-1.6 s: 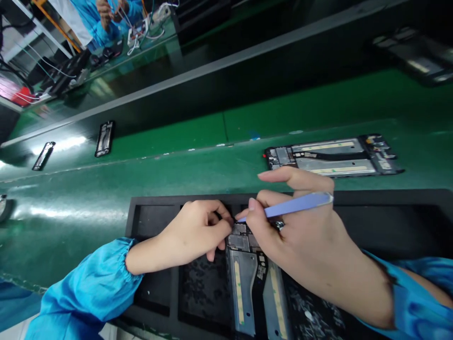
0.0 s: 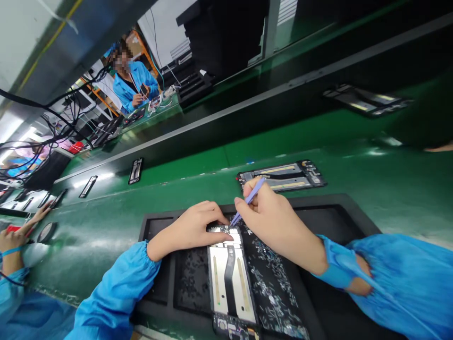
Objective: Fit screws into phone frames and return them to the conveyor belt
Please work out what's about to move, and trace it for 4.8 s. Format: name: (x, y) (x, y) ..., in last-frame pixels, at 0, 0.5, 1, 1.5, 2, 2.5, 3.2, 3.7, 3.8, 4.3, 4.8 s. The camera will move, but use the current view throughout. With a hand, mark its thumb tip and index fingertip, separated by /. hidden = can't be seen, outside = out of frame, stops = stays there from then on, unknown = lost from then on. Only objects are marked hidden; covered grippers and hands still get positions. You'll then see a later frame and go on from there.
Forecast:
purple tweezers: (247, 201) (296, 139) (272, 173) (249, 253) (222, 254) (233, 239) (234, 246) (236, 256) (234, 249) (232, 246) (238, 229)
black and silver phone frame: (232, 282) (231, 279) (229, 279) (172, 182) (185, 149) (191, 150) (176, 160) stops
black and silver phone frame: (280, 177) (280, 177) (267, 181) (236, 259) (214, 287) (208, 273) (208, 266) (210, 266) (210, 265) (213, 265) (214, 265)
left hand: (234, 243)/(228, 230) (232, 228)/(229, 231) (248, 300)/(212, 238) (186, 196)/(165, 165) (198, 154)/(189, 139) (205, 152)/(197, 141) (195, 233)/(196, 230) (198, 234)/(205, 237) (197, 236)/(204, 236) (197, 240)/(203, 236) (198, 232)/(200, 227)
right hand: (238, 200)/(247, 198) (268, 147)/(271, 148) (271, 193)/(263, 177) (233, 271)/(241, 255) (211, 260)/(220, 251) (222, 242)/(207, 237) (227, 247)/(207, 240) (238, 262)/(216, 251) (232, 253)/(211, 245) (222, 244)/(213, 244) (221, 230)/(212, 231)

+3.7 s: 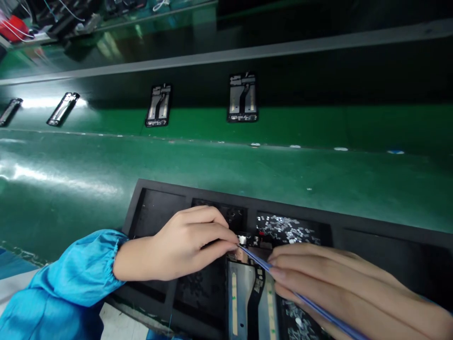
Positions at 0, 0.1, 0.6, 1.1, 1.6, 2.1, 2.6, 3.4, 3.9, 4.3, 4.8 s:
purple tweezers: (304, 298) (314, 298) (333, 308) (354, 282) (323, 256) (325, 255) (325, 255) (330, 253) (327, 263) (331, 231) (322, 228)
black and silver phone frame: (253, 298) (255, 300) (259, 300) (259, 297) (256, 292) (255, 292) (256, 293) (256, 296) (261, 300) (263, 305) (263, 306)
left hand: (235, 244)/(243, 247) (235, 247)/(242, 246) (232, 251)/(239, 245) (226, 233)/(231, 225) (224, 235)/(232, 239) (226, 235)/(233, 240) (227, 234)/(233, 240) (228, 236)/(233, 240) (233, 238)/(240, 237) (237, 244)/(245, 240) (238, 246)/(243, 241)
right hand: (292, 296)/(267, 281) (287, 284)/(270, 277) (291, 280)/(284, 286) (296, 260)/(275, 254) (285, 252)/(273, 251) (284, 246)/(268, 246) (282, 248)/(268, 243) (288, 249)/(274, 248) (288, 257)/(273, 255) (288, 233)/(277, 237) (288, 232)/(271, 238)

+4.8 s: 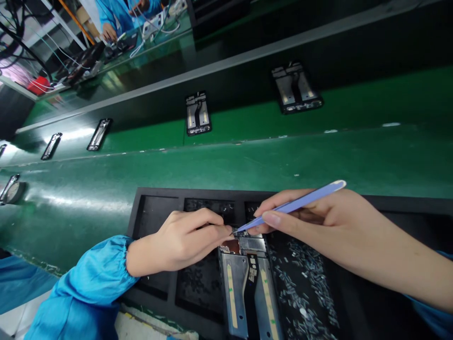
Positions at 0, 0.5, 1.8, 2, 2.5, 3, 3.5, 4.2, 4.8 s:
purple tweezers: (290, 207) hidden (289, 186) (291, 185) (309, 176) (387, 145) (405, 138) outside (316, 227)
black and silver phone frame: (248, 288) (249, 287) (250, 285) (251, 286) (252, 296) (249, 284) (184, 98) (230, 104) (230, 104)
black and silver phone frame: (198, 113) (198, 113) (198, 113) (198, 113) (198, 113) (198, 113) (198, 113) (309, 37) (242, 300)
left hand: (224, 235)/(228, 231) (219, 228)/(227, 222) (224, 229)/(231, 237) (223, 230)/(232, 236) (214, 225)/(217, 220) (254, 299)/(213, 244) (200, 93)/(190, 89) (274, 101)/(234, 83) (238, 275)/(216, 232)

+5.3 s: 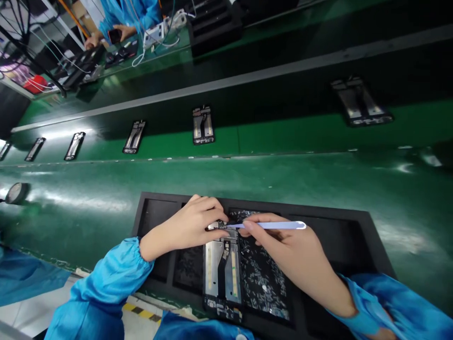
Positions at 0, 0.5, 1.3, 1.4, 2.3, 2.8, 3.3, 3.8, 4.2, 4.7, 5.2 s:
purple tweezers: (266, 226) (273, 220) (305, 236) (304, 234) (256, 215) (230, 205) (231, 202) (232, 200) (227, 202) (241, 197) (235, 209)
black and silver phone frame: (223, 269) (223, 270) (224, 262) (224, 261) (225, 269) (230, 264) (231, 265) (243, 267) (244, 269) (230, 264) (233, 267)
left hand: (228, 235)/(227, 223) (232, 235)/(226, 223) (233, 218)/(230, 219) (233, 218)/(229, 219) (259, 333)/(242, 261) (236, 272)/(236, 259) (238, 269)/(237, 260) (243, 276)/(239, 257) (243, 280)/(240, 262) (217, 249)/(220, 250) (213, 226)/(216, 229)
right hand: (248, 222)/(246, 228) (254, 214)/(250, 218) (278, 228)/(276, 239) (276, 228)/(275, 241) unknown

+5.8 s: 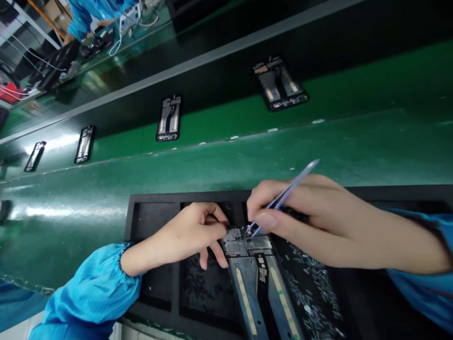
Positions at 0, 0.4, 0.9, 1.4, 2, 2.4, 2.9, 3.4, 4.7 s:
purple tweezers: (283, 196) (264, 217) (310, 186) (263, 181) (259, 179) (346, 188) (334, 232) (303, 265) (285, 259)
black and silver phone frame: (260, 288) (262, 290) (261, 287) (262, 287) (270, 311) (278, 319) (157, 110) (160, 109) (160, 109)
black and silver phone frame: (168, 118) (168, 118) (168, 118) (168, 118) (168, 118) (168, 118) (168, 118) (207, 104) (253, 300)
left hand: (230, 236)/(228, 228) (228, 235)/(228, 229) (231, 233)/(231, 228) (243, 230)/(228, 228) (214, 236)/(202, 222) (278, 315)/(243, 287) (168, 135)/(146, 97) (216, 109)/(189, 91) (267, 316)/(215, 270)
right hand: (247, 214)/(254, 227) (243, 228)/(262, 242) (251, 201)/(255, 219) (241, 189)/(257, 209) (244, 185)/(244, 198) (316, 194)/(308, 211) (307, 227)/(291, 221) (283, 239)/(269, 236) (270, 245)/(265, 233)

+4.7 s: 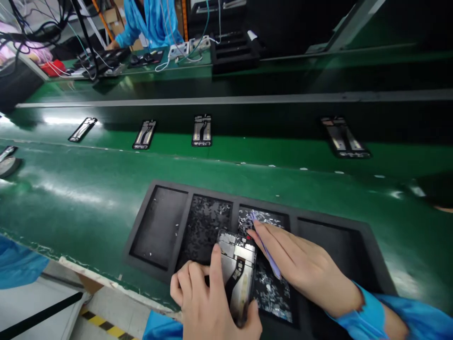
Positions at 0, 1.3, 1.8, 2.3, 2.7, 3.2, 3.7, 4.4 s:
purple tweezers: (265, 246) (286, 219) (255, 218) (254, 209) (253, 203) (250, 206) stops
black and silver phone frame: (234, 279) (236, 283) (240, 281) (240, 281) stops
left hand: (242, 291)/(213, 248) (256, 338)/(250, 268) (249, 303)/(251, 269) (243, 290)/(251, 268) (240, 286)/(252, 268) stops
right hand: (256, 237)/(255, 226) (243, 208)/(265, 240) (230, 206)/(246, 235) unknown

